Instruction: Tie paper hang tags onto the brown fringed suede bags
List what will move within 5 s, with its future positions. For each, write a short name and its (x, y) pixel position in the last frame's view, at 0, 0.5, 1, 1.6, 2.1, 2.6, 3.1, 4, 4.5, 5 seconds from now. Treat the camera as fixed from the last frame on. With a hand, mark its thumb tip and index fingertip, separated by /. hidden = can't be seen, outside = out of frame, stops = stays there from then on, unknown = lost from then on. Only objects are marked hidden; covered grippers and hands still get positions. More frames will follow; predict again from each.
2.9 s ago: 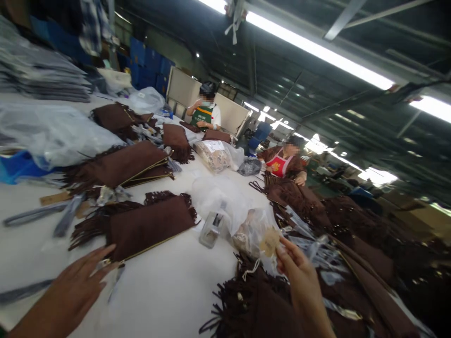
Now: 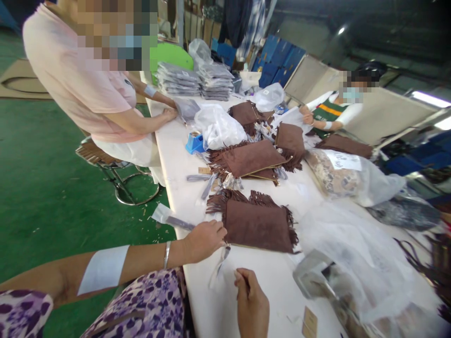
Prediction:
brown fringed suede bag: (256, 225) (250, 228) (235, 241) (230, 243) (229, 243) (227, 242) (225, 243) hidden hidden (229, 242)
left hand: (224, 245)/(223, 239) (207, 242)/(211, 243) (187, 259)/(190, 257) (181, 271)/(186, 268) (181, 270)/(187, 264) (180, 271)/(185, 270) (178, 269)/(170, 275) unknown
right hand: (239, 275)/(235, 276) (226, 246)/(221, 247) (206, 259)/(199, 261) (197, 262)/(191, 266) (198, 264)/(191, 268) (196, 261)/(188, 266) (192, 265)/(186, 275) unknown

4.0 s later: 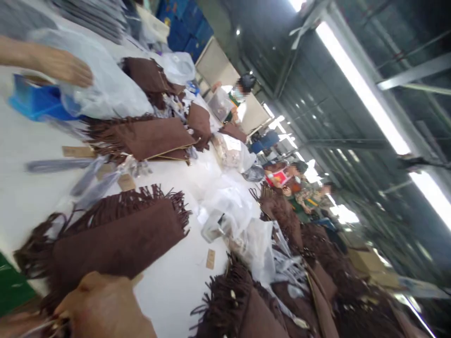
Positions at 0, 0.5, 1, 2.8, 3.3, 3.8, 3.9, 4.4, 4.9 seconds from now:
brown fringed suede bag: hidden hidden (130, 238) hidden hidden (127, 244) (128, 247) (129, 246) (131, 246)

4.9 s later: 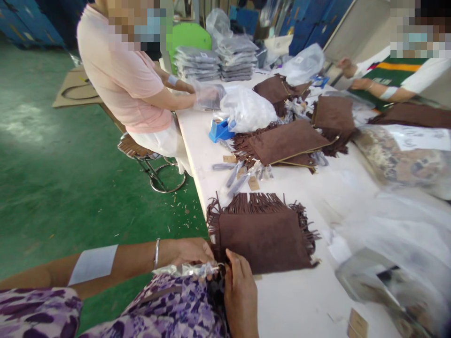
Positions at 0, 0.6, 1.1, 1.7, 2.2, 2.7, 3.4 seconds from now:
brown fringed suede bag: (261, 241) (274, 233) (275, 231) stops
left hand: (218, 267)/(213, 273) (222, 238)/(222, 243) (228, 222)/(229, 229) (227, 223)/(230, 229) (228, 223)/(228, 228) (229, 230)/(234, 225) (227, 226)/(229, 231)
right hand: (232, 269)/(226, 252) (232, 256)/(235, 240) (238, 236)/(231, 234) (236, 235)/(231, 232) (235, 235)/(232, 231) (236, 236)/(231, 234) (239, 237)/(234, 233)

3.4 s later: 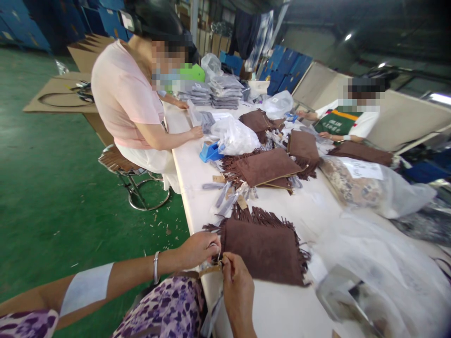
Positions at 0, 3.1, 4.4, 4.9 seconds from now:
brown fringed suede bag: (262, 250) (254, 245) (261, 250) (261, 252)
right hand: (228, 260)/(223, 256) (231, 267)/(228, 263) (227, 263)/(220, 259) (223, 259)/(220, 247)

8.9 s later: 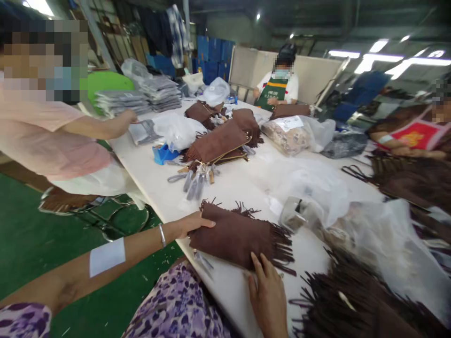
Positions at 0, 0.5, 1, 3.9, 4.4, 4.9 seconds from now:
brown fringed suede bag: (234, 238) (232, 220) (246, 222) (228, 205) stops
brown paper hang tag: hidden hidden hidden (418, 241) (438, 244) (440, 251)
left hand: (217, 227)/(217, 223) (214, 200)/(215, 187) (228, 192)/(225, 196) unknown
right hand: (254, 272)/(256, 255) (237, 245)/(237, 249) (242, 247)/(243, 252) (449, 249)/(432, 244) outside outside

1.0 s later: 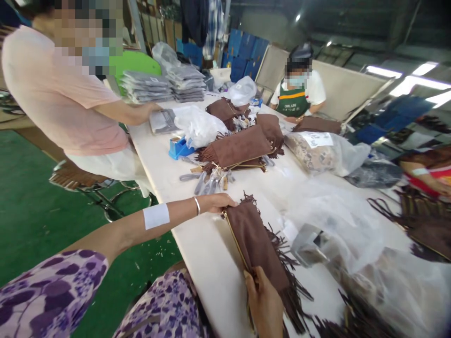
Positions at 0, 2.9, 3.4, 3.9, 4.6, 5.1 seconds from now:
brown fringed suede bag: (257, 246) (240, 222) stops
brown paper hang tag: hidden outside outside outside (303, 300) (264, 290)
right hand: (249, 276)/(249, 281) outside outside outside (326, 306)/(318, 300) (231, 279)/(232, 253)

